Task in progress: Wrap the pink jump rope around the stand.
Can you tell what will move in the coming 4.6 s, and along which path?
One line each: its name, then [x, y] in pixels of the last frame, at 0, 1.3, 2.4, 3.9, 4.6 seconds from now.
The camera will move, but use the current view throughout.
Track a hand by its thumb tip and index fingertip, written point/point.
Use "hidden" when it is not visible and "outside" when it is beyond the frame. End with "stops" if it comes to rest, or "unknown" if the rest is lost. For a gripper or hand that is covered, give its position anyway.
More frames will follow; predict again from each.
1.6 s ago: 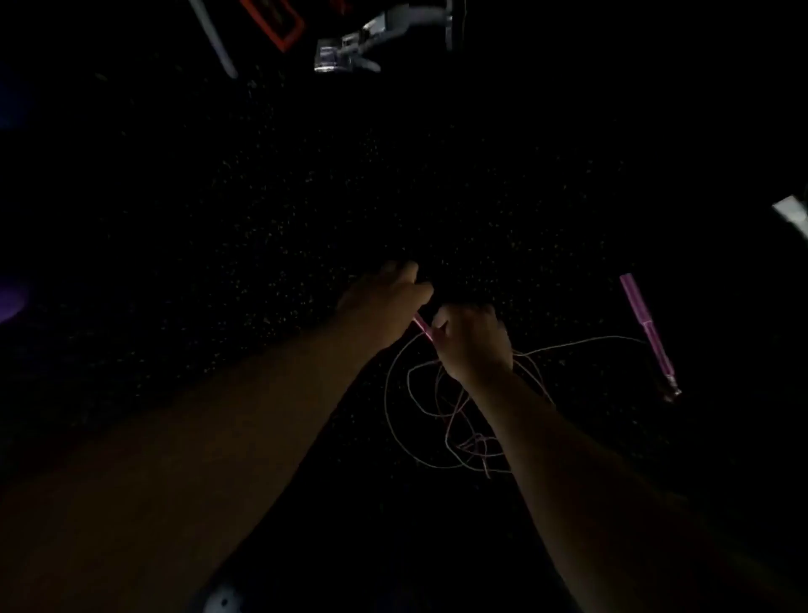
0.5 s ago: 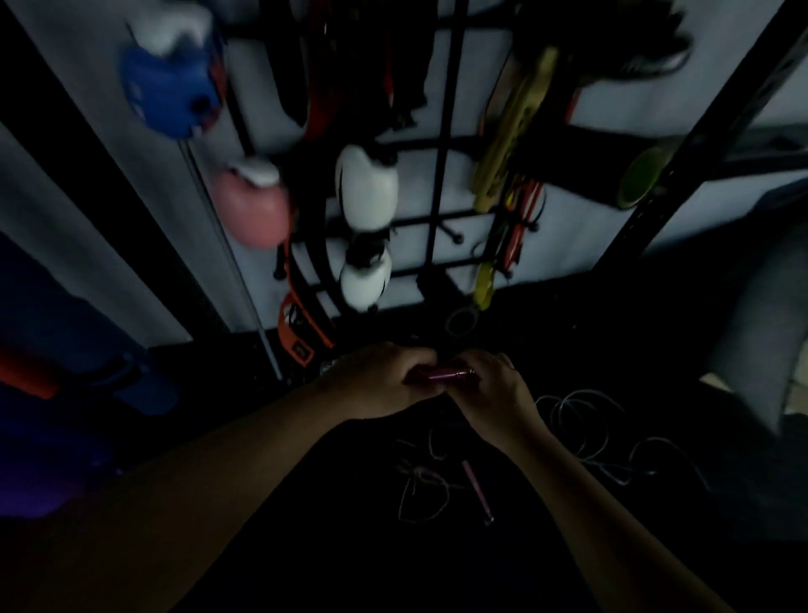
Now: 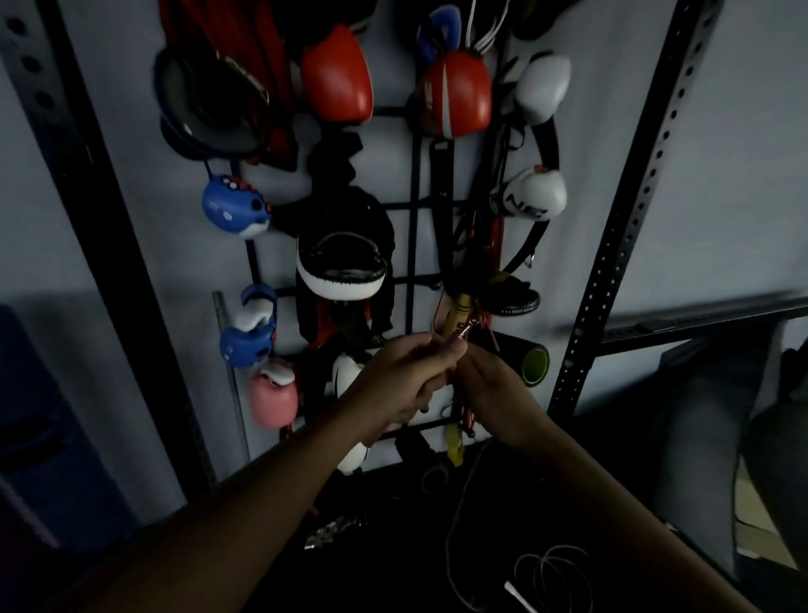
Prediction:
pink jump rope: [460, 339] [470, 241] [376, 308] [342, 257] [365, 258]
left hand: [460, 341]/[454, 367] [473, 236]/[485, 273] [394, 211]/[448, 201] [383, 202]/[411, 186] [409, 251]/[433, 283]
right hand: [454, 345]/[445, 372] [483, 253]/[502, 265] [443, 302]/[424, 363] [387, 335]/[371, 356] [448, 239]/[425, 258]

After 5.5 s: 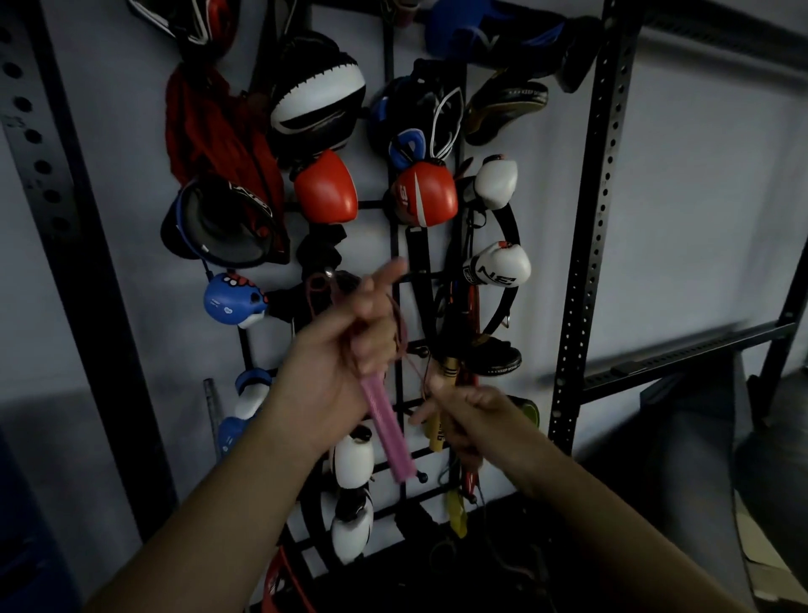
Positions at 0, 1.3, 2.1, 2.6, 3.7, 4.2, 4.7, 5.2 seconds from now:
pink jump rope: [376, 386] [378, 380] [376, 340] [380, 360] [377, 372] [374, 383] [375, 409] [366, 366]
left hand: [371, 287]/[406, 268] [423, 342]/[449, 367] [404, 318]/[425, 331] [419, 358]/[427, 405] [399, 357]/[419, 370] [422, 367]/[424, 414] [426, 377]/[417, 413] [397, 365]/[415, 381]
right hand: [432, 384]/[411, 428] [449, 319]/[443, 333] [399, 391]/[388, 403] [418, 360]/[424, 378] [396, 434]/[394, 455] [430, 376]/[428, 390] [441, 358]/[447, 381] [410, 431]/[399, 465]

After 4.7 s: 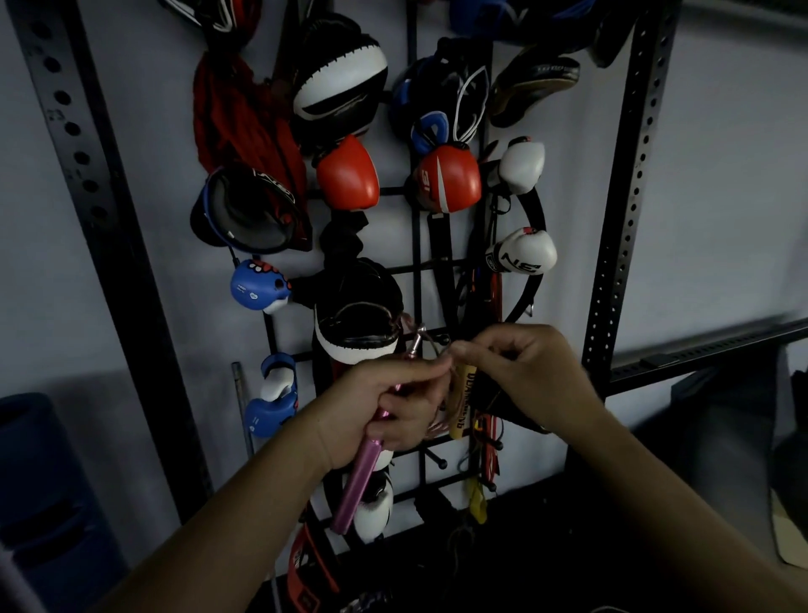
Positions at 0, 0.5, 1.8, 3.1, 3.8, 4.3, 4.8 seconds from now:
pink jump rope: [394, 392] [386, 350] [386, 422] [411, 375] [416, 376] [410, 375] [394, 400]
left hand: [445, 361]/[436, 396] [416, 350]/[434, 366] [423, 304]/[452, 334] [463, 374]/[447, 426] [455, 366]/[442, 416] [461, 377]/[467, 411] [444, 294]/[457, 325]
right hand: [461, 343]/[466, 366] [429, 415]/[417, 448] [454, 368]/[456, 411] [464, 358]/[461, 369] [449, 412]/[431, 415] [466, 362]/[459, 362] [462, 353]/[459, 392]

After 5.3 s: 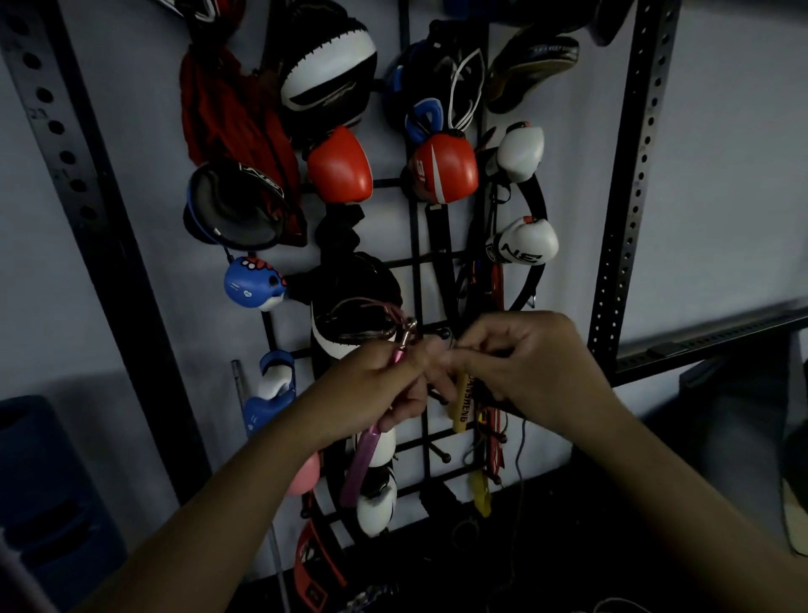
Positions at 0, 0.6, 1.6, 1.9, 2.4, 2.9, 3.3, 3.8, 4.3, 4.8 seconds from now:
pink jump rope: [398, 360] [384, 360] [411, 377] [403, 381] [399, 374] [387, 338] [417, 357] [417, 364] [433, 388] [390, 350]
left hand: [444, 348]/[441, 405] [431, 349]/[442, 395] [464, 385]/[446, 429] [455, 390]/[462, 429] [457, 380]/[457, 432] [415, 250]/[454, 272] [468, 358]/[428, 406] [467, 379]/[443, 419] [469, 365]/[441, 417] [427, 337]/[427, 369]
right hand: [443, 349]/[452, 365] [448, 355]/[421, 344] [450, 379]/[447, 394] [461, 374]/[444, 385] [452, 362]/[455, 365] [432, 393]/[431, 429] [443, 380]/[449, 397] [462, 377]/[465, 376] [467, 351]/[458, 375] [418, 407]/[397, 417]

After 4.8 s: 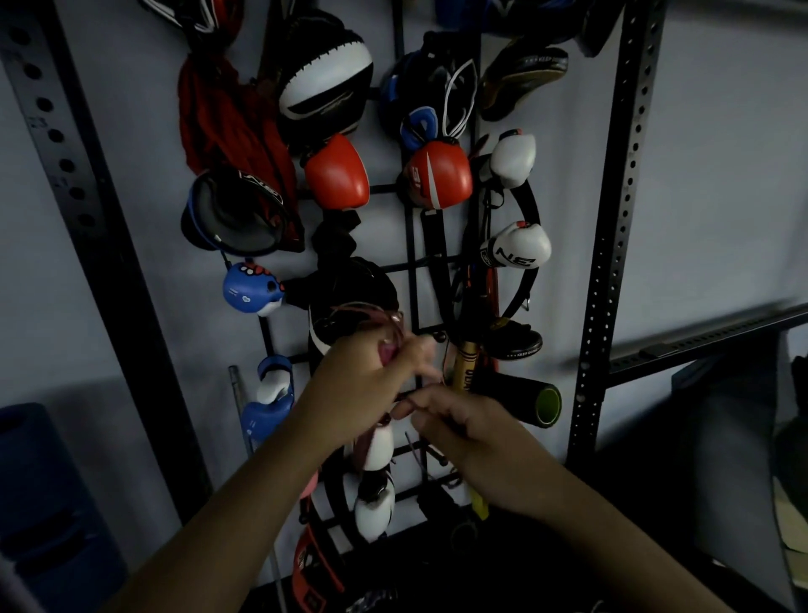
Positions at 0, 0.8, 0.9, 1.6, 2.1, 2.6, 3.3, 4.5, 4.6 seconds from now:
pink jump rope: [391, 351] [398, 381] [398, 391] [428, 392] [423, 384] [432, 389] [454, 394] [469, 334] [463, 332]
left hand: [427, 338]/[427, 369] [448, 390]/[408, 430] [452, 403]/[413, 437] [417, 346]/[399, 385] [417, 341]/[414, 378] [437, 342]/[452, 379] [438, 361]/[446, 360] [461, 324]/[452, 319] [455, 322]/[445, 318]
right hand: [419, 406]/[399, 416] [442, 402]/[440, 405] [447, 400]/[441, 400] [431, 392]/[402, 401] [439, 384]/[408, 398] [447, 387]/[425, 407] [481, 378]/[450, 392] [480, 320]/[467, 319] [473, 318]/[461, 316]

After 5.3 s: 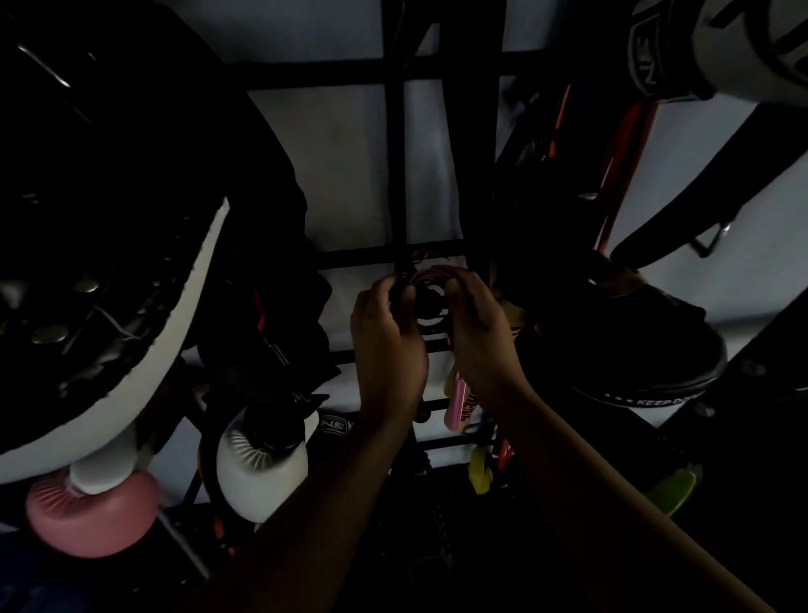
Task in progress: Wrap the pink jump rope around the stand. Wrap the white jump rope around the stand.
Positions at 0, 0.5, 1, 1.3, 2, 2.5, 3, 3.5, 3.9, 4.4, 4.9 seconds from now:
pink jump rope: [433, 301] [425, 301] [410, 298] [403, 288] [415, 317] stops
left hand: [405, 287]/[398, 276] [393, 273]/[392, 268] [391, 271]/[382, 260] [391, 262]/[387, 263] [580, 361]/[619, 330] outside outside outside outside outside unknown
right hand: [449, 284]/[427, 275] [434, 272]/[423, 267] [426, 264]/[422, 260] [426, 255]/[420, 253] outside/[766, 305] outside outside outside outside outside unknown

